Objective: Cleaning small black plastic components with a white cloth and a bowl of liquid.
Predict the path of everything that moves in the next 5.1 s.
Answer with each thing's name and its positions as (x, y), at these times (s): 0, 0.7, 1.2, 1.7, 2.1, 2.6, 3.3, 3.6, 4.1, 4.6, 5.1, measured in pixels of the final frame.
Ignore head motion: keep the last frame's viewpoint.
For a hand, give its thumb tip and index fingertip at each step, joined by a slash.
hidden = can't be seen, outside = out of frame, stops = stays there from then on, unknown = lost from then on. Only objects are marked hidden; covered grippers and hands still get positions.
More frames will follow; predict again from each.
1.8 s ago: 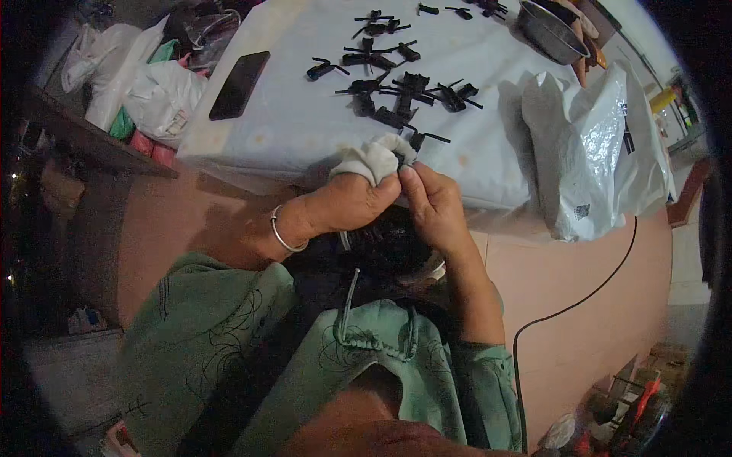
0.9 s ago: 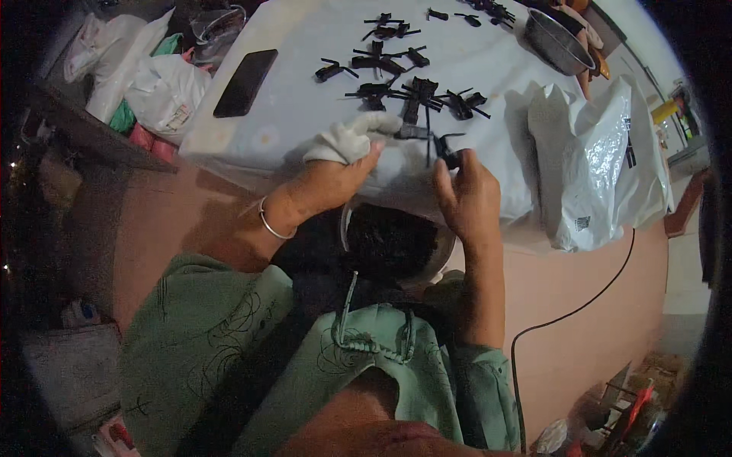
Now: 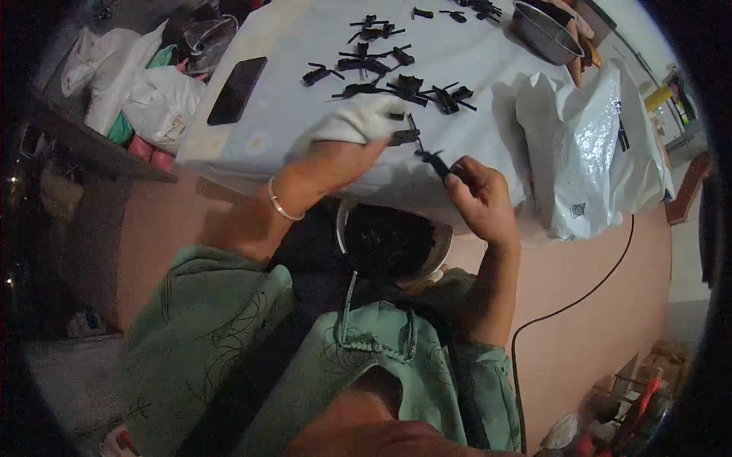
black plastic component: (439, 167) (399, 161) (399, 166) (400, 165) (396, 165) (395, 158) (384, 151) (379, 146) (393, 162) (397, 165) hidden
left hand: (401, 133)/(400, 116) (396, 172)/(403, 144) (402, 179)/(407, 156) (397, 177)/(404, 158) (393, 179)/(398, 158) (395, 171)/(402, 149) (387, 168)/(391, 138) (380, 168)/(387, 149) (390, 177)/(401, 153) (392, 186)/(398, 167) (390, 183)/(392, 161)
right hand: (451, 177)/(459, 187) (401, 185)/(414, 183) (412, 171)/(412, 189) (408, 170)/(406, 185) (401, 168)/(399, 186) (411, 168)/(405, 190) (406, 168)/(400, 172) (404, 184)/(403, 171) (398, 175)/(403, 179) (394, 177)/(396, 192) (418, 158)/(431, 164)

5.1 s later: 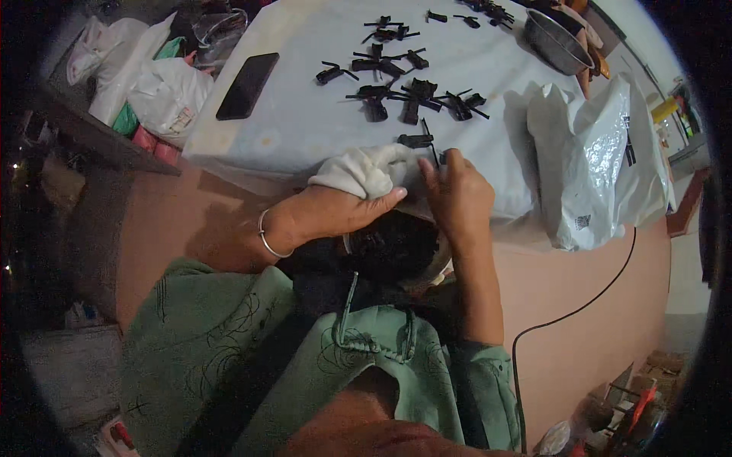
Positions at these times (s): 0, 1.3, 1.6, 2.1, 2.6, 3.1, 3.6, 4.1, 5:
black plastic component: (416, 141) (412, 168) (415, 172) (417, 173) (391, 146) (412, 169) (406, 175) hidden hidden
black plastic component: (375, 110) (375, 110) (375, 110) (375, 110) (375, 110) (375, 110) (375, 110) (393, 118) (426, 135)
small thin metal blade: hidden hidden hidden hidden (415, 178) (415, 178) (415, 178) (431, 173) (421, 175)
left hand: (402, 188)/(405, 166) (407, 182)/(414, 164) (410, 182)/(418, 164) (409, 181)/(414, 165) (393, 164)/(396, 143) (409, 184)/(419, 162) (405, 197)/(417, 177) (371, 101)/(381, 94) (427, 145)/(426, 121)
right hand: (429, 164)/(442, 170) (415, 174)/(411, 194) (423, 173)/(424, 189) (423, 176)/(418, 194) (427, 172)/(422, 174) (411, 184)/(412, 192) (411, 179)/(413, 196) (424, 181)/(438, 201) (415, 179)/(423, 174)

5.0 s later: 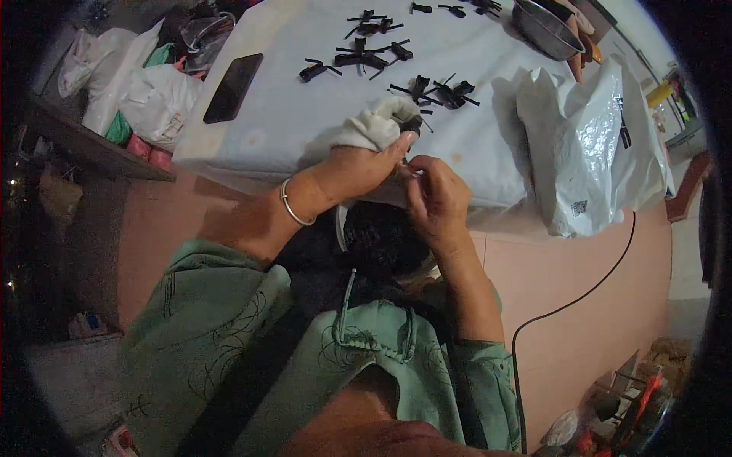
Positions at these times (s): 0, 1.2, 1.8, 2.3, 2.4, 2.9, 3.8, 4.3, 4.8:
black plastic component: (411, 126) (413, 153) (400, 155) (404, 163) (404, 164) (392, 155) (403, 168) (403, 165) (388, 166)
left hand: (412, 136)/(411, 111) (407, 166)/(413, 145) (401, 168)/(406, 156) (398, 176)/(405, 150) (400, 177)/(407, 151) (386, 163)/(394, 146) (399, 187)/(411, 171) (399, 187)/(404, 176) (387, 188)/(392, 178)
right hand: (403, 171)/(410, 165) (419, 157)/(403, 170) (415, 156)/(403, 183) (406, 164)/(398, 180) (406, 167)/(396, 182) (405, 180)/(408, 173) (401, 176)/(407, 189) (398, 175)/(401, 191) (397, 173)/(395, 194)

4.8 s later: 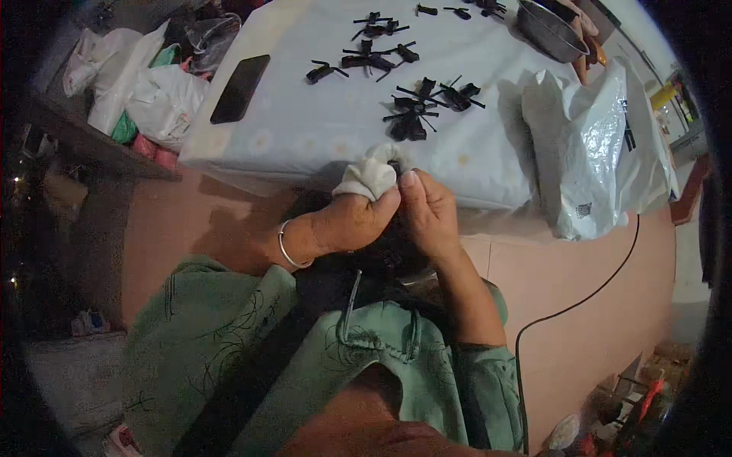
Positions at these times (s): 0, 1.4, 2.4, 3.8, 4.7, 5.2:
black plastic component: (411, 130) (401, 119) (421, 148) (397, 143) (415, 166) hidden
small thin metal blade: hidden (436, 162) (414, 193) (421, 171) (420, 171) (439, 166)
left hand: (395, 190)/(400, 180) (408, 137)/(406, 124) (419, 159)/(423, 140) (402, 161)/(405, 137) (412, 187)/(420, 169) (419, 110)/(433, 97)
right hand: (405, 175)/(403, 196) (431, 163)/(436, 167) (406, 189)/(416, 195) (422, 172)/(416, 183) (414, 176)/(416, 190) (431, 169)/(437, 190)

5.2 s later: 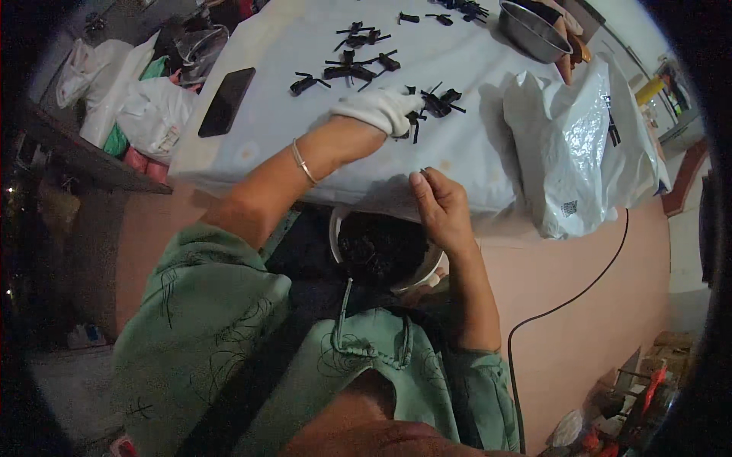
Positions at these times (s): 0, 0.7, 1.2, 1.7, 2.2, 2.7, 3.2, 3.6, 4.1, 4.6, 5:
black plastic component: (409, 121) (421, 160) (417, 174) (408, 172) (397, 163) (396, 171) (400, 173) (390, 174) hidden hidden hidden
black plastic component: (403, 106) (403, 106) (403, 106) (403, 106) (403, 106) (403, 106) (403, 106) (403, 106) (408, 108) (393, 95) (411, 147)
small thin metal blade: (423, 171) (459, 158) hidden hidden hidden (410, 184) (406, 178) (416, 173) (428, 168) (418, 167) (407, 183)
left hand: (402, 118)/(416, 104) (396, 177)/(413, 158) (408, 189)/(413, 169) (400, 187)/(406, 168) (393, 179)/(396, 159) (393, 183)/(405, 162) (395, 189)/(403, 172) (393, 193)/(394, 191) (410, 104)/(406, 94) (391, 109)/(397, 90) (404, 152)/(410, 136)
right hand: (415, 175)/(422, 195) (445, 160)/(439, 166) (407, 189)/(415, 183) (409, 177)/(406, 193) (415, 174)/(403, 182) (404, 189)/(409, 184) (400, 185)/(402, 199) (392, 181)/(384, 193) (421, 170)/(425, 192) (410, 171)/(417, 183) (399, 177)/(409, 174)

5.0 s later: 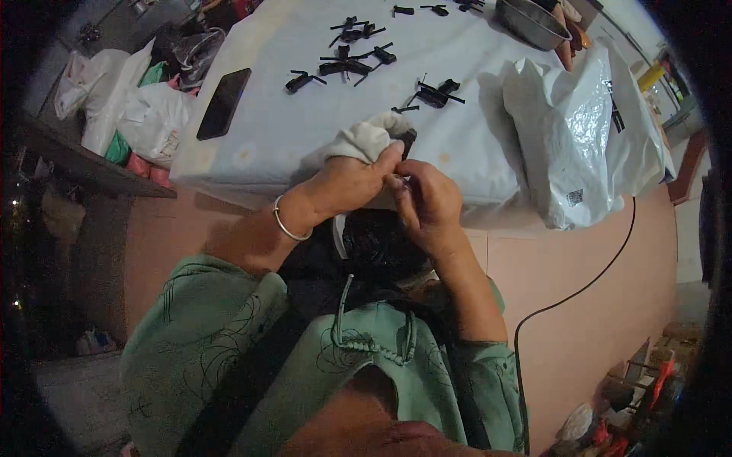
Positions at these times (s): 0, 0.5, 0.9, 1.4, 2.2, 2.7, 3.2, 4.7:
black plastic component: (405, 142) (407, 162) (401, 160) (395, 167) (381, 145) (400, 164) (391, 166) hidden
left hand: (399, 147)/(406, 129) (405, 174)/(409, 153) (399, 174)/(404, 154) (398, 183)/(399, 170) (384, 159)/(385, 133) (391, 179)/(403, 162) (399, 192)/(400, 179) (385, 212)/(390, 207)
right hand: (395, 173)/(406, 169) (411, 168)/(408, 181) (403, 160)/(396, 178) (401, 167)/(394, 187) (397, 176)/(394, 176) (404, 174)/(409, 184) (395, 175)/(394, 189) (475, 158)/(464, 160)

